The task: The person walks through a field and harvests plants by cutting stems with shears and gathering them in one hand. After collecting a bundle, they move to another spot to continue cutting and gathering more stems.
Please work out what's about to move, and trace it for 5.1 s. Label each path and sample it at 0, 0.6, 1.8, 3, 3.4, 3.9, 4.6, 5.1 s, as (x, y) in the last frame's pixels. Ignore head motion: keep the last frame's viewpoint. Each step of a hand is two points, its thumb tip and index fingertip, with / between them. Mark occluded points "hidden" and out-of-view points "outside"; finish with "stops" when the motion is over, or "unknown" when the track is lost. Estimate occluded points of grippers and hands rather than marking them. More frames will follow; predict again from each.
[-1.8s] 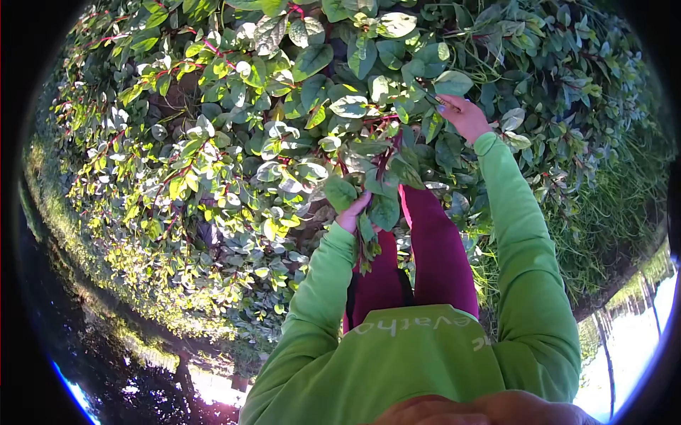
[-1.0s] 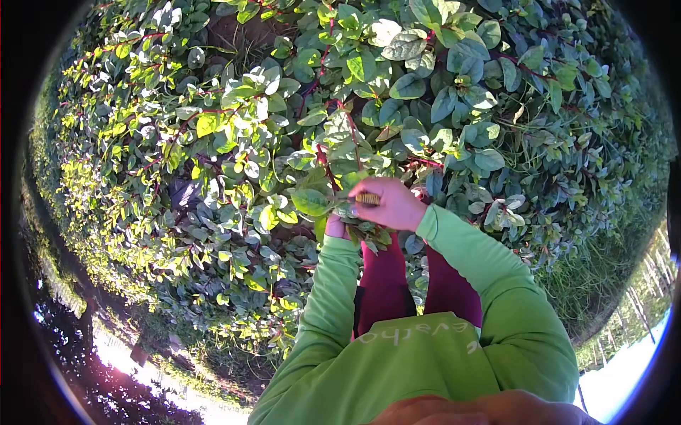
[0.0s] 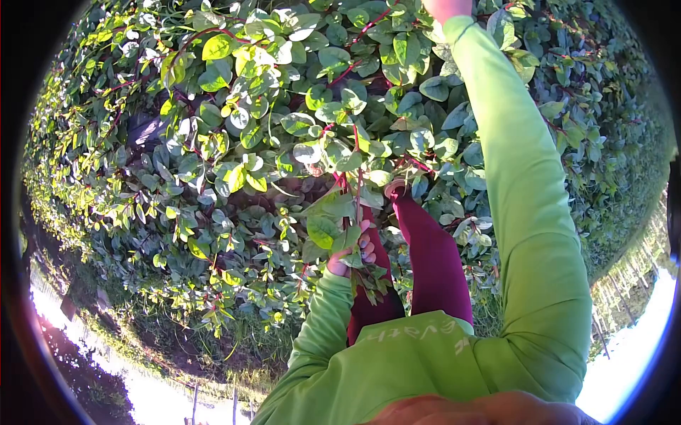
small knife with yellow-and-black handle: hidden (362, 231) (439, 201) (558, 165) (544, 159) (546, 158) (547, 156) (492, 221)
bunch of leafy red-stemmed spinach cuttings: (343, 212) (333, 182) (382, 205) (521, 171) (487, 169) (470, 182) (452, 197) (461, 224)
left hand: (351, 236)/(367, 226) (338, 192)/(352, 189) (376, 230)/(385, 229) (517, 175)/(523, 177) (489, 173)/(487, 181) (473, 196)/(468, 194) (451, 215)/(444, 214) (461, 238)/(455, 239)
right hand: outside (364, 232)/(354, 213) (438, 212)/(441, 212) (553, 173)/(558, 167) (544, 167)/(543, 160) (521, 125)/(514, 116) (543, 167)/(545, 162) (489, 233)/(490, 227)

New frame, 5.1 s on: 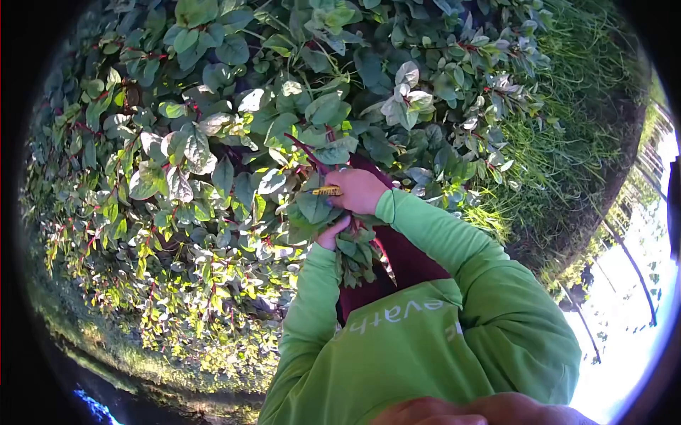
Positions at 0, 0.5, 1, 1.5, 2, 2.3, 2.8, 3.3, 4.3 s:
small knife with yellow-and-black handle: (319, 191) (423, 116) (439, 157) (416, 134) (480, 60) (470, 36) (459, 42) outside hidden
bunch of leafy red-stemmed spinach cuttings: (330, 207) (330, 191) (335, 187) (327, 191) (315, 188) (346, 114) (418, 40) outside outside
left hand: (341, 216)/(350, 210) (329, 212)/(340, 204) (346, 210)/(347, 204) (334, 220)/(343, 211) (318, 209)/(330, 202) (353, 133)/(363, 136) (429, 44)/(435, 58) outside outside
right hand: (332, 200)/(335, 185) (423, 123)/(426, 116) (430, 174)/(432, 171) (417, 148)/(422, 135) (470, 67)/(476, 67) (457, 38)/(460, 38) (455, 44)/(460, 35) outside (426, 7)/(424, 11)

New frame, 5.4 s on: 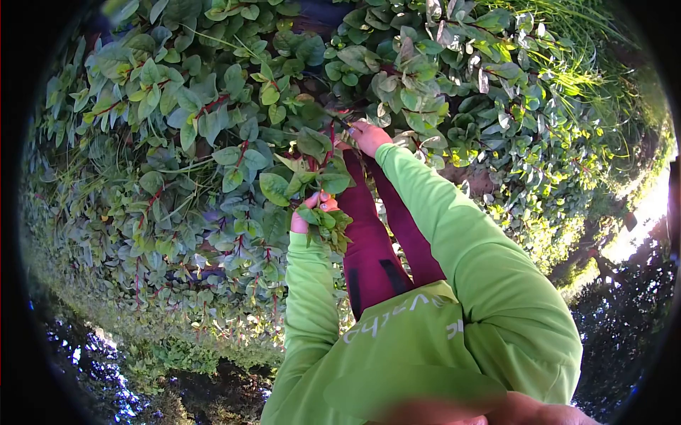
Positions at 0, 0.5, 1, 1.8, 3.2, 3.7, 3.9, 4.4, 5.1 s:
small knife with yellow-and-black handle: (347, 126) (376, 149) (409, 99) (451, 36) (258, 208) (309, 201) (287, 166) (248, 255) (306, 259)
bunch of leafy red-stemmed spinach cuttings: (306, 185) (287, 172) (390, 48) (422, 63) (295, 237) (292, 192) (295, 199) (310, 285) (298, 251)
left hand: (317, 195)/(323, 198) (296, 192)/(310, 169) (390, 40)/(405, 40) (427, 75)/(429, 83) (306, 246)/(308, 245) (296, 193)/(301, 182) (300, 205)/(309, 188) (332, 300)/(332, 293) (299, 252)/(297, 243)
right hand: (352, 129)/(353, 123) (378, 163)/(387, 153) outside (454, 44)/(452, 34) (271, 203)/(261, 198) (323, 202)/(312, 198) (296, 180)/(297, 173) (251, 248)/(240, 247) (311, 257)/(303, 256)

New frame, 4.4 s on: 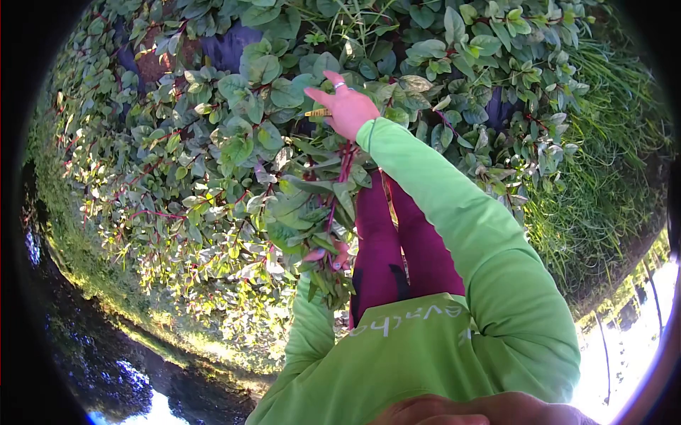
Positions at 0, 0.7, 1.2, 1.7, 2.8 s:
small knife with yellow-and-black handle: (313, 114) (328, 189) (353, 149) (376, 115) (450, 158)
bunch of leafy red-stemmed spinach cuttings: (317, 215) (316, 172) (321, 183) (330, 201) (402, 145)
left hand: (322, 251)/(339, 245) (320, 175)/(331, 167) (323, 187)/(331, 185) (329, 225)/(343, 214) (389, 155)/(405, 154)
right hand: (332, 117)/(323, 100) (338, 193)/(334, 183) (325, 133)/(326, 130) (395, 113)/(394, 102) (440, 171)/(440, 168)

